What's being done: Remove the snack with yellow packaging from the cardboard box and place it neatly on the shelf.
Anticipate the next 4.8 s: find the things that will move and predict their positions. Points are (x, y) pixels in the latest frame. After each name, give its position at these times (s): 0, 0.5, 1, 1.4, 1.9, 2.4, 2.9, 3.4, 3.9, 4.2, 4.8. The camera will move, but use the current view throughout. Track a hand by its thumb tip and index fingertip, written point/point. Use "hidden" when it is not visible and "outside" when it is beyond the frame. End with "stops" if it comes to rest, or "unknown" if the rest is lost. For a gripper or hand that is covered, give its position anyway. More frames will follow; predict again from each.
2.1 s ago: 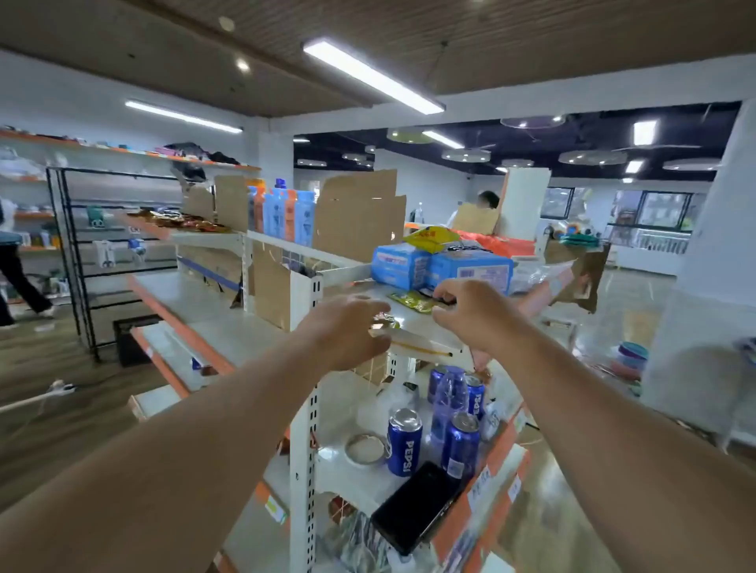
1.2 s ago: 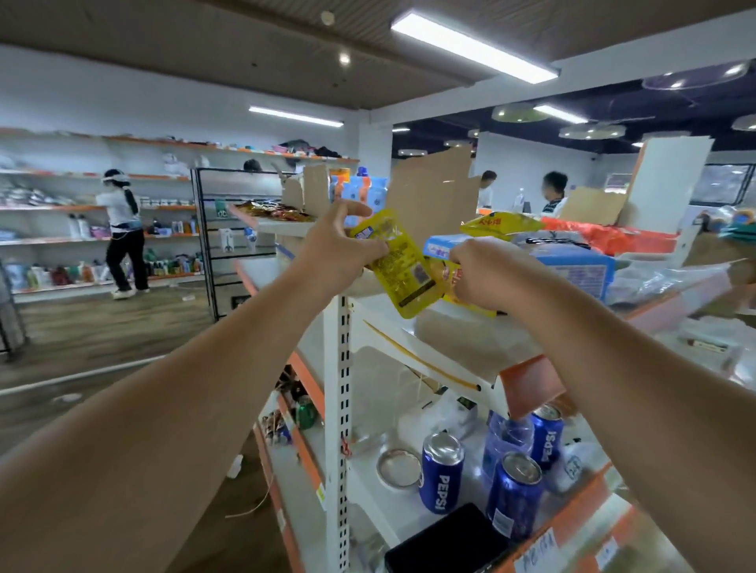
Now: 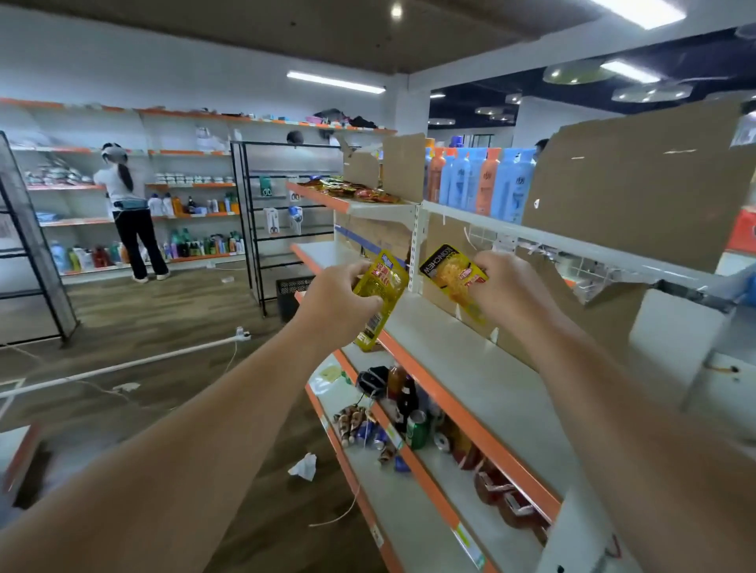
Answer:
yellow snack packet: (380, 295) (399, 283) (445, 327) (455, 339) (502, 366) (547, 387) (548, 383) (559, 392) (576, 396) (575, 396) (570, 393)
yellow snack packet: (456, 276) (449, 290) (481, 358) (495, 374) (558, 405) (587, 414) (608, 421) (605, 415) (608, 419) (608, 417) (604, 413)
left hand: (377, 299)/(380, 267) (385, 293)/(404, 285) (432, 333)/(452, 335) (450, 360)/(459, 358) (494, 380)/(508, 382) (536, 402)/(552, 402) (535, 401)/(548, 404) (546, 410)/(562, 413) (564, 418)/(581, 419) (562, 418)/(579, 419) (562, 414)/(576, 409)
right hand: (469, 283)/(474, 285) (458, 301)/(458, 303) (499, 368)/(494, 368) (479, 392)/(498, 389) (557, 425)/(567, 415) (576, 437)/(574, 432) (595, 442)/(614, 435) (588, 429)/(612, 434) (595, 435)/(613, 434) (595, 432)/(614, 432) (590, 429)/(611, 427)

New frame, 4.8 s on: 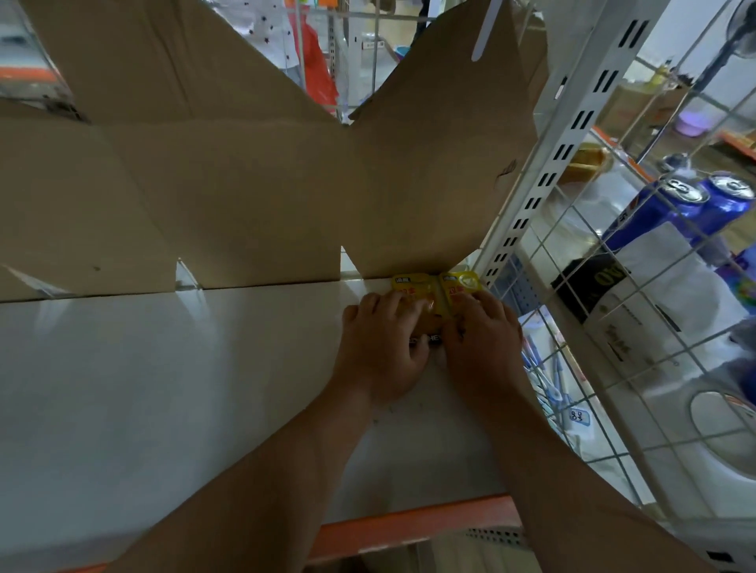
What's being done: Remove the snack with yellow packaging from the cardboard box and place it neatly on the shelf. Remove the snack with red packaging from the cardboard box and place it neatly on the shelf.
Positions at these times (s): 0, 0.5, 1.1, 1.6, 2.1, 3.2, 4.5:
yellow snack packet: (463, 293) (473, 305) stops
left hand: (421, 336)/(414, 305) (273, 332)/(253, 285) unknown
right hand: (453, 321)/(460, 295) (387, 314)/(398, 284) unknown

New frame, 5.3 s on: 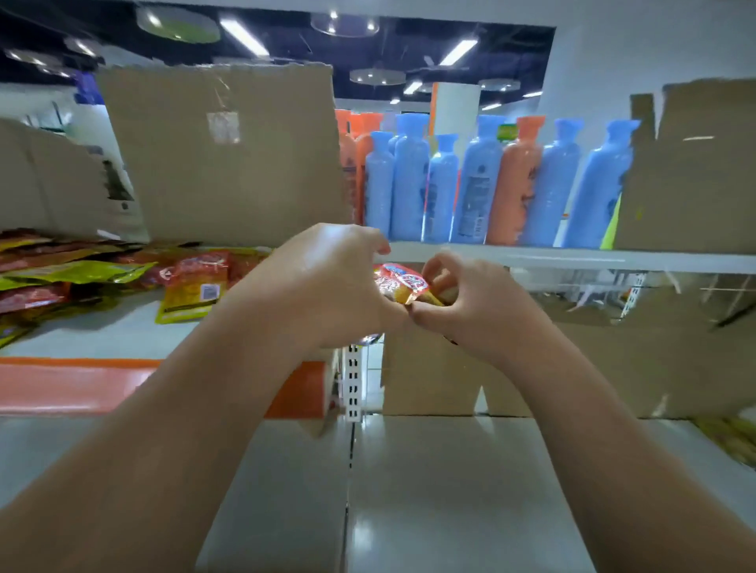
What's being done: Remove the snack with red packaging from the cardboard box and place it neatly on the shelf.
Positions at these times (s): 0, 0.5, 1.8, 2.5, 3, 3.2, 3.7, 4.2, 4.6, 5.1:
yellow snack packet: (435, 302) (628, 445) (669, 444) (672, 445) (673, 444) (680, 442) (689, 440) stops
red snack packet: (396, 287) (622, 448) (640, 468) (642, 469) (644, 469) (644, 468) (560, 470) (425, 454) (386, 435) (384, 432)
left hand: (405, 309)/(397, 248) (641, 473)/(628, 445) (657, 486)/(626, 458) (657, 483)/(627, 456) (658, 483)/(629, 456) (661, 483)/(630, 456) (576, 480)/(546, 453) (436, 462)/(417, 435) (390, 442)/(379, 430) (388, 443)/(380, 428)
right hand: (407, 311)/(419, 286) (655, 456)/(658, 435) (701, 464)/(696, 459) (703, 464)/(698, 451) (707, 464)/(702, 454) (707, 458)/(696, 450) (617, 488)/(600, 464) (481, 465)/(479, 458) (460, 457)/(459, 454) (461, 456)/(459, 452)

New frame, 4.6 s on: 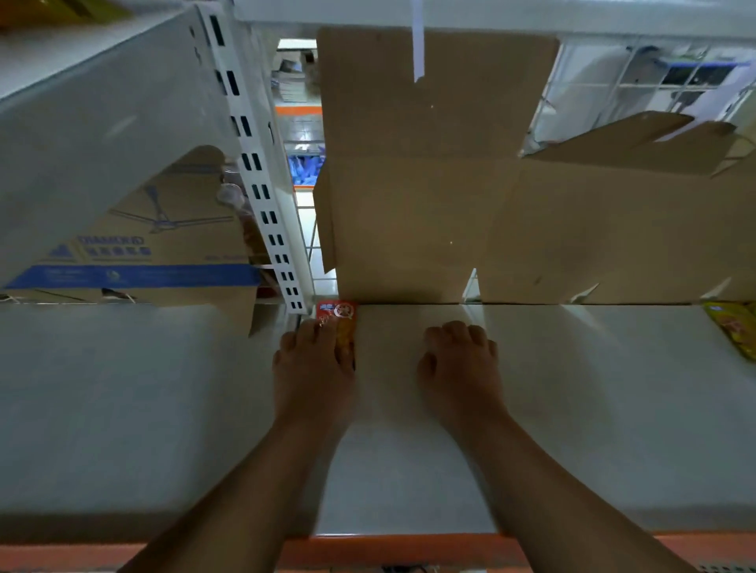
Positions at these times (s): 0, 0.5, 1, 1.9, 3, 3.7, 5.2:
left hand: (341, 342)/(330, 325) (337, 344)/(329, 324) (340, 351)/(334, 335) (334, 366)/(334, 335) unknown

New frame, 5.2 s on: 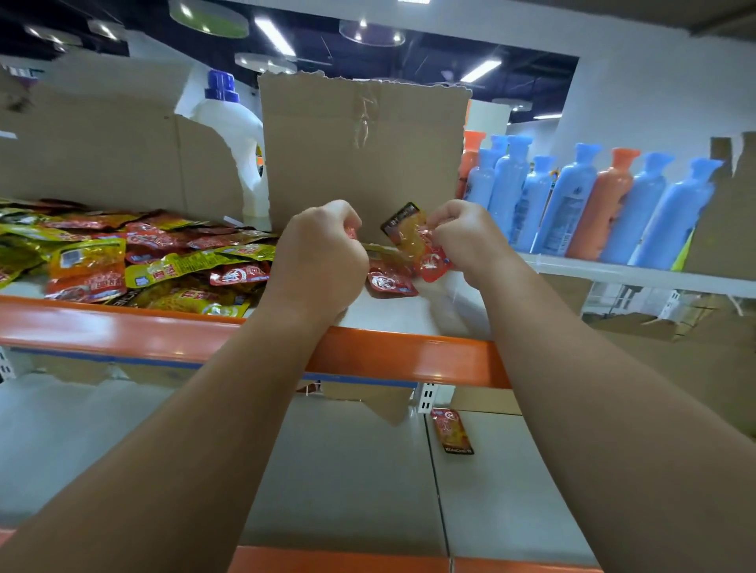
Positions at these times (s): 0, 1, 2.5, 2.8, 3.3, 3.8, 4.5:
red snack packet: (352, 236) (388, 253) (472, 240) (576, 288) (507, 449) (490, 439) (484, 429)
red snack packet: (417, 242) (425, 277) (549, 297) (599, 323) (542, 440) (525, 451) (516, 436)
left hand: (337, 237)/(357, 224) (402, 254)/(374, 237) (497, 254)/(477, 243) (605, 294)/(579, 286) (526, 439)/(511, 438) (511, 464)/(499, 434) (512, 447)/(491, 432)
right hand: (441, 238)/(423, 224) (426, 274)/(410, 274) (546, 300)/(548, 273) (601, 327)/(596, 302) (547, 436)/(541, 431) (537, 451)/(529, 435) (521, 436)/(520, 423)

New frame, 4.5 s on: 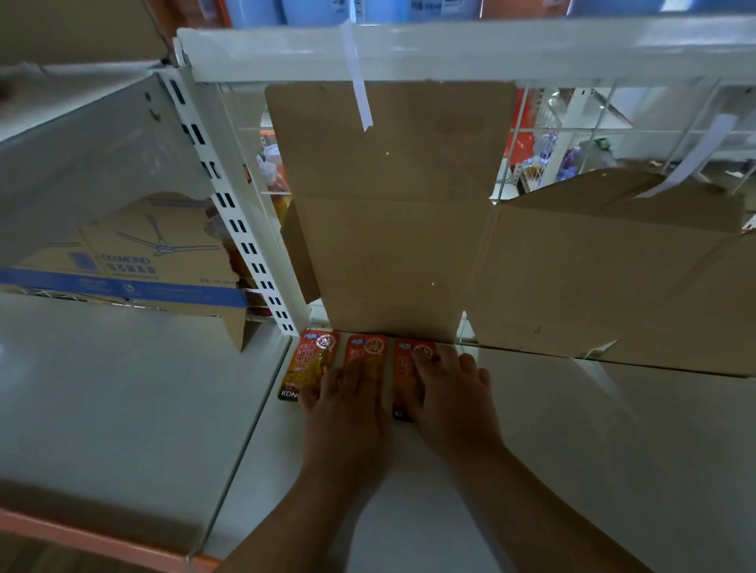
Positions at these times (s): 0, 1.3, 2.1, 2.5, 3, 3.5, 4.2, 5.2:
left hand: (378, 396)/(368, 368) (375, 393)/(365, 368) (211, 129)/(198, 16) unknown
right hand: (406, 379)/(421, 356) (408, 374)/(419, 346) (294, 150)/(299, 69) unknown

